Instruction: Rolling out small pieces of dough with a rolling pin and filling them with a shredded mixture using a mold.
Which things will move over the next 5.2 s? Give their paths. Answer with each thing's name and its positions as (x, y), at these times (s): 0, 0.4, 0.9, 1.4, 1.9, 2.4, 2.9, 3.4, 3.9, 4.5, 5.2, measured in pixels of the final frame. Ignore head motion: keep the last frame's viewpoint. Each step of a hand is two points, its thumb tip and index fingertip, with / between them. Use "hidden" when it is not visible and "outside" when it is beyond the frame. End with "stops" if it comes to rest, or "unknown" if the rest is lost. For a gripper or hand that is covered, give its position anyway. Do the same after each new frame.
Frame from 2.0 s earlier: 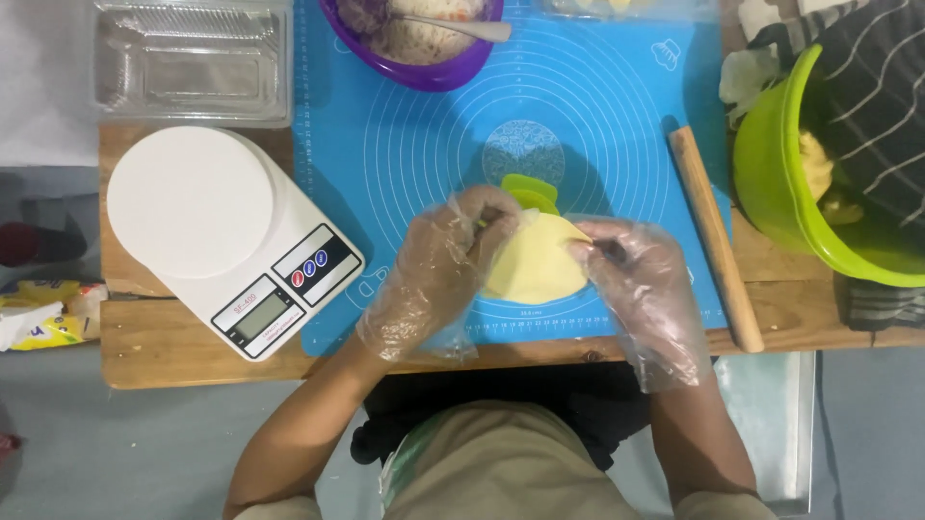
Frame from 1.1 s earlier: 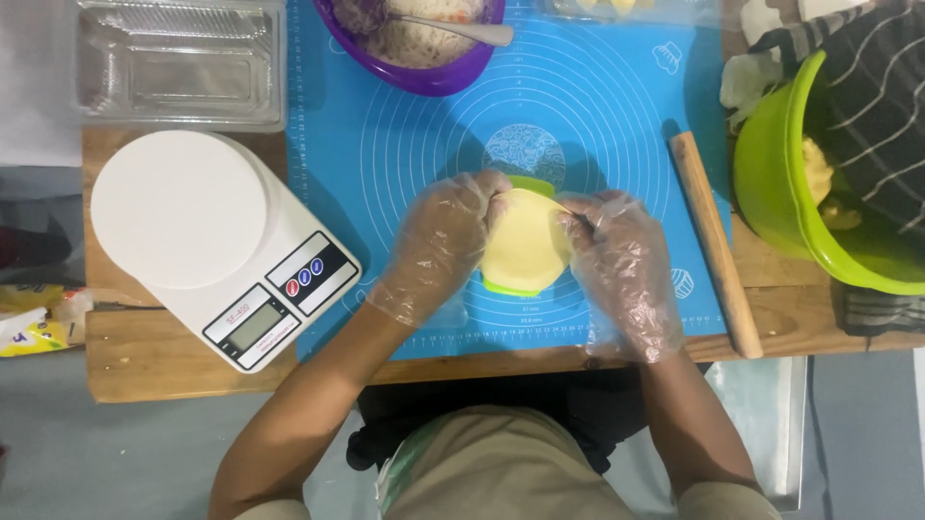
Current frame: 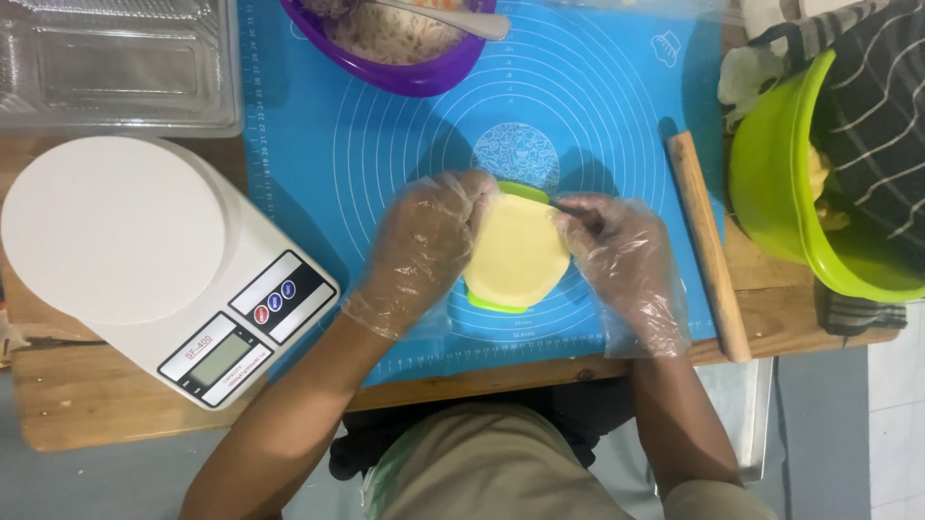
left hand: (480, 199)/(480, 194) (484, 203)/(482, 192) (502, 239)/(526, 192) (505, 236)/(525, 190) (504, 270)/(513, 193) (496, 284)/(511, 195) (491, 251)/(502, 206) (489, 232)/(500, 213) (487, 263)/(498, 218) (498, 299)/(509, 203) (508, 310)/(521, 208)
right hand: (561, 216)/(561, 201) (573, 217)/(568, 202) (573, 208)/(574, 176) (546, 233)/(540, 177) (559, 252)/(580, 177) (540, 284)/(588, 200) (559, 291)/(568, 230) (551, 306)/(565, 244) (484, 345)/(485, 295) (510, 368)/(513, 307) (524, 360)/(558, 284)

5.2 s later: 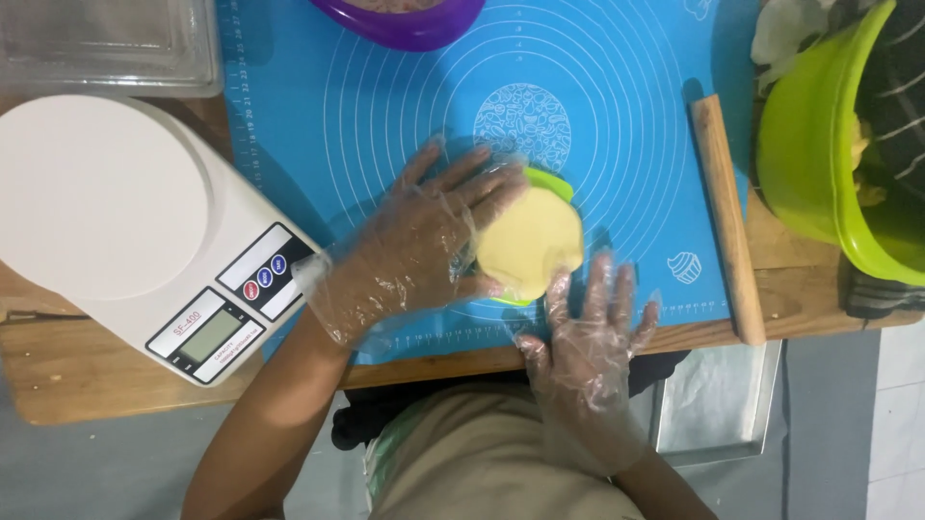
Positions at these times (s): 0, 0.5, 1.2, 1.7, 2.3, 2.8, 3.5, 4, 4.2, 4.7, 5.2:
purple bowl of shredded filling: (400, 16) (400, 16) (400, 16) (400, 16) (400, 16) (400, 16) (400, 16) (400, 16) outside outside outside
left hand: (508, 290)/(524, 181) (507, 284)/(518, 170) (505, 278)/(515, 166) (493, 275)/(513, 163) (493, 272)/(514, 170) (537, 264)/(531, 159) (521, 231)/(513, 148) outside outside (350, 33)/(257, 4) (330, 28)/outside
right hand: (523, 342)/(562, 263) (506, 342)/(543, 272) (541, 308)/(573, 246) (573, 294)/(579, 226) (567, 266)/(567, 205) (562, 241)/(552, 180) (556, 253)/(550, 185) (569, 58)/outside outside (448, 5)/(444, 7) (440, 28)/outside

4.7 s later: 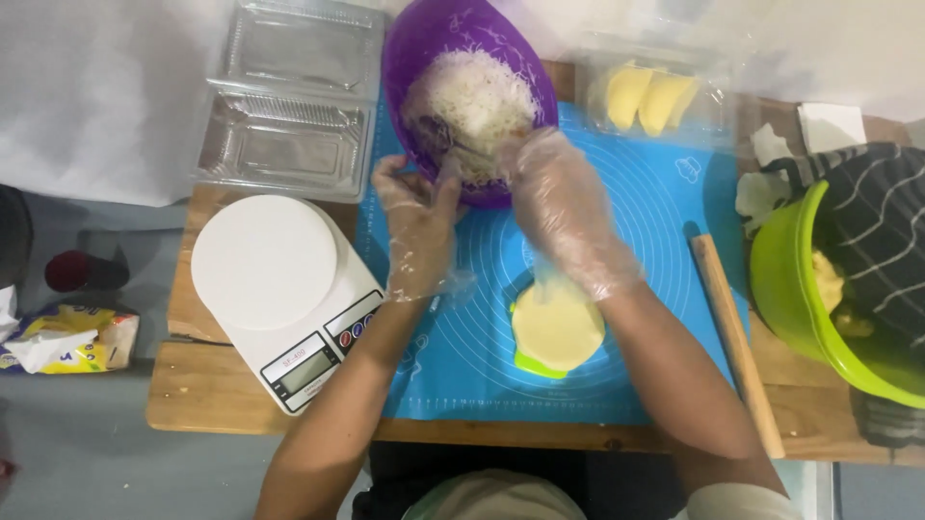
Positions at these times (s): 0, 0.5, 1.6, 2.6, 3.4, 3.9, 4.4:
metal spoon: (474, 152) (457, 136) (447, 172) (482, 150) (546, 228) (608, 346) (606, 350)
purple bowl of shredded filling: (468, 101) (450, 96) (450, 99) (455, 100) (456, 115) (470, 148) (472, 155)
left hand: (458, 176)/(403, 156) (456, 174)/(376, 136) (451, 179)/(382, 128) stops
right hand: (520, 164)/(516, 165) (512, 176)/(484, 147) (486, 220)/(459, 188) (523, 188)/(504, 157) (600, 276)/(581, 248) (658, 390)/(634, 365) (665, 400)/(619, 360)

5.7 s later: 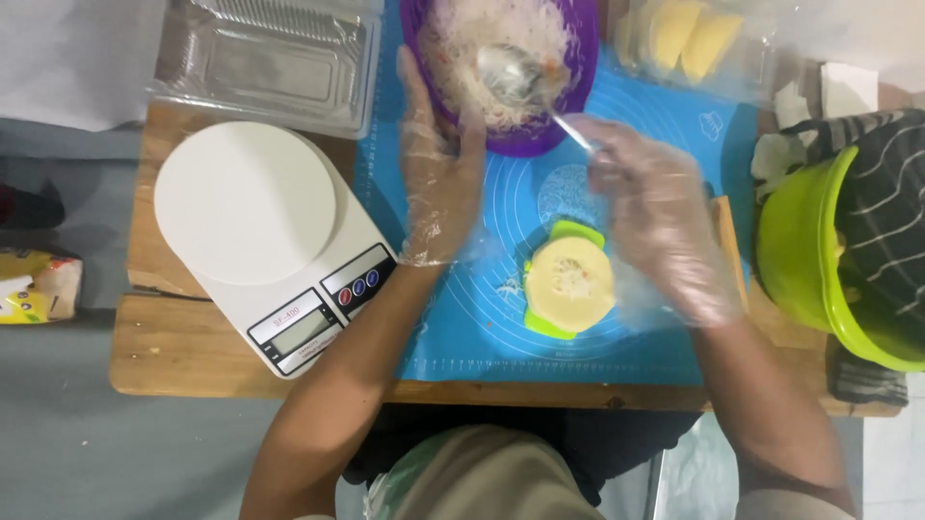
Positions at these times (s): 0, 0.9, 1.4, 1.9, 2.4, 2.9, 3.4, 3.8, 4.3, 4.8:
metal spoon: (549, 111) (466, 99) (475, 107) (477, 122) (495, 131) (530, 75) (647, 195) (617, 304) (643, 296) (573, 129)
purple bowl of shredded filling: (500, 58) (497, 46) (505, 43) (504, 44) (513, 43) (510, 41) (504, 64) (504, 77) stops
left hand: (474, 103)/(395, 49) (475, 112)/(395, 52) (473, 107)/(399, 42) (472, 117)/(402, 43) (478, 109)/(417, 45) (484, 109)/(413, 44) (482, 104)/(402, 38) (477, 91)/(401, 24) (476, 77)/(430, 25) (495, 89)/(402, 61)
right hand: (609, 169)/(570, 127) (512, 136)/(478, 107) (546, 159)/(495, 116) (529, 158)/(504, 117) (545, 183)/(512, 140) (575, 143)/(547, 95) (711, 239)/(667, 224) (672, 366)/(641, 319) (698, 357)/(668, 323) (619, 156)/(580, 144)

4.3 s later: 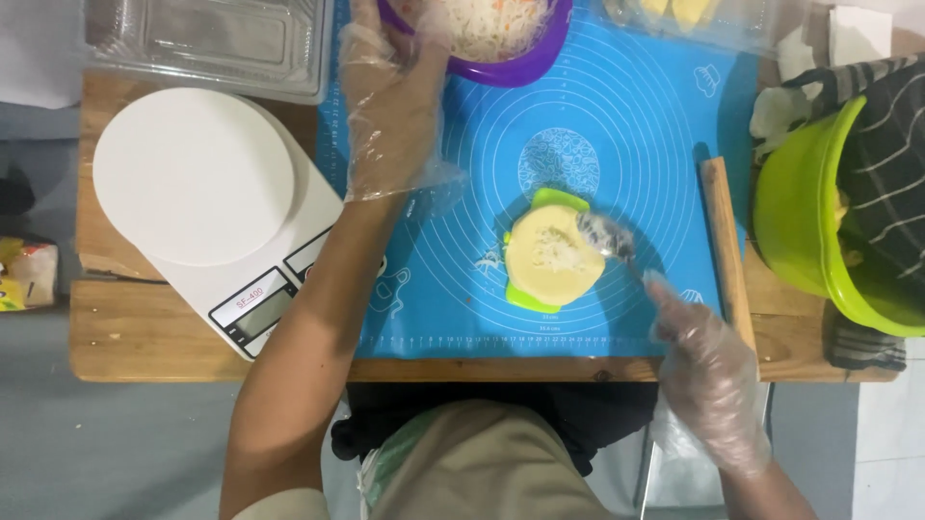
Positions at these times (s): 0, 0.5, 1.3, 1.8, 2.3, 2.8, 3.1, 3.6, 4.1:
metal spoon: (633, 264) (554, 82) (443, 21) stops
left hand: (440, 23)/outside (456, 31)/(358, 8) (505, 264)/(504, 225) (505, 255)/(500, 207) (477, 252)/(476, 202) (474, 254)/(473, 205) (474, 254)/(475, 204) (471, 256)/(477, 210) (490, 240)/(485, 298)
right hand: (691, 327)/(658, 292) (601, 107)/(559, 96) (568, 248)/(580, 244) (598, 256)/(606, 248) (622, 258)/(622, 253) (606, 258)/(614, 241) (644, 273)/(617, 233) (634, 215)/(621, 218) outside

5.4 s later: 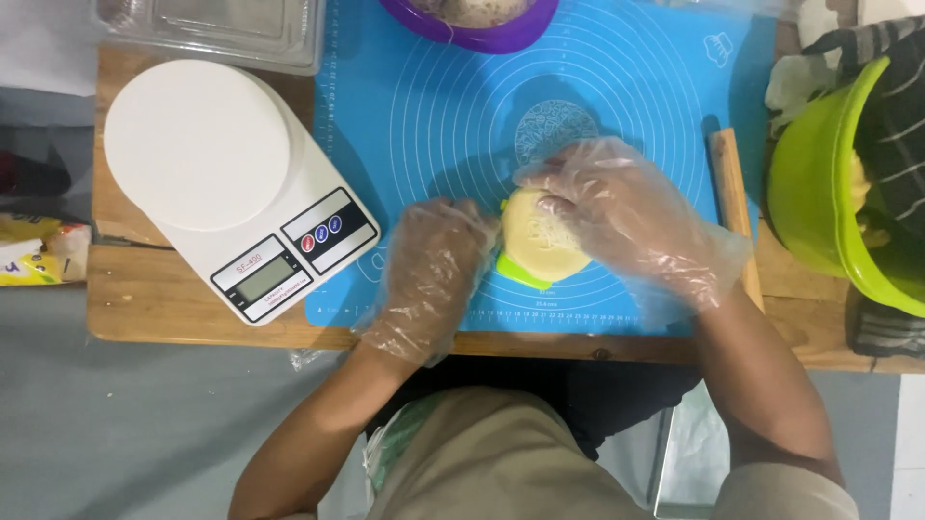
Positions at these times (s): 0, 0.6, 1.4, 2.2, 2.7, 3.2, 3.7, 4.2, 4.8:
round dough sheet: (543, 237) (543, 237) (543, 237) (552, 227) (552, 227) (552, 227) (555, 227) (550, 249) (589, 275)
green dumpling mold: (536, 237) (536, 237) (536, 237) (546, 224) (546, 223) (546, 223) (547, 223) (540, 245) (579, 272)
left hand: (430, 231)/(463, 245) (465, 87)/(493, 140) (516, 175)/(489, 211) (507, 237)/(484, 214) (513, 205)/(506, 171) (500, 207)/(492, 194) (504, 241)/(485, 229) (507, 292)/(489, 239) (520, 315)/(507, 258)
right hand: (548, 204)/(524, 190) (627, 194)/(611, 162) (617, 180)/(600, 184) (609, 221)/(598, 193) (611, 228)/(603, 203) (612, 233)/(603, 208) (623, 204)/(608, 184) (601, 201)/(578, 180) (636, 244)/(622, 241)

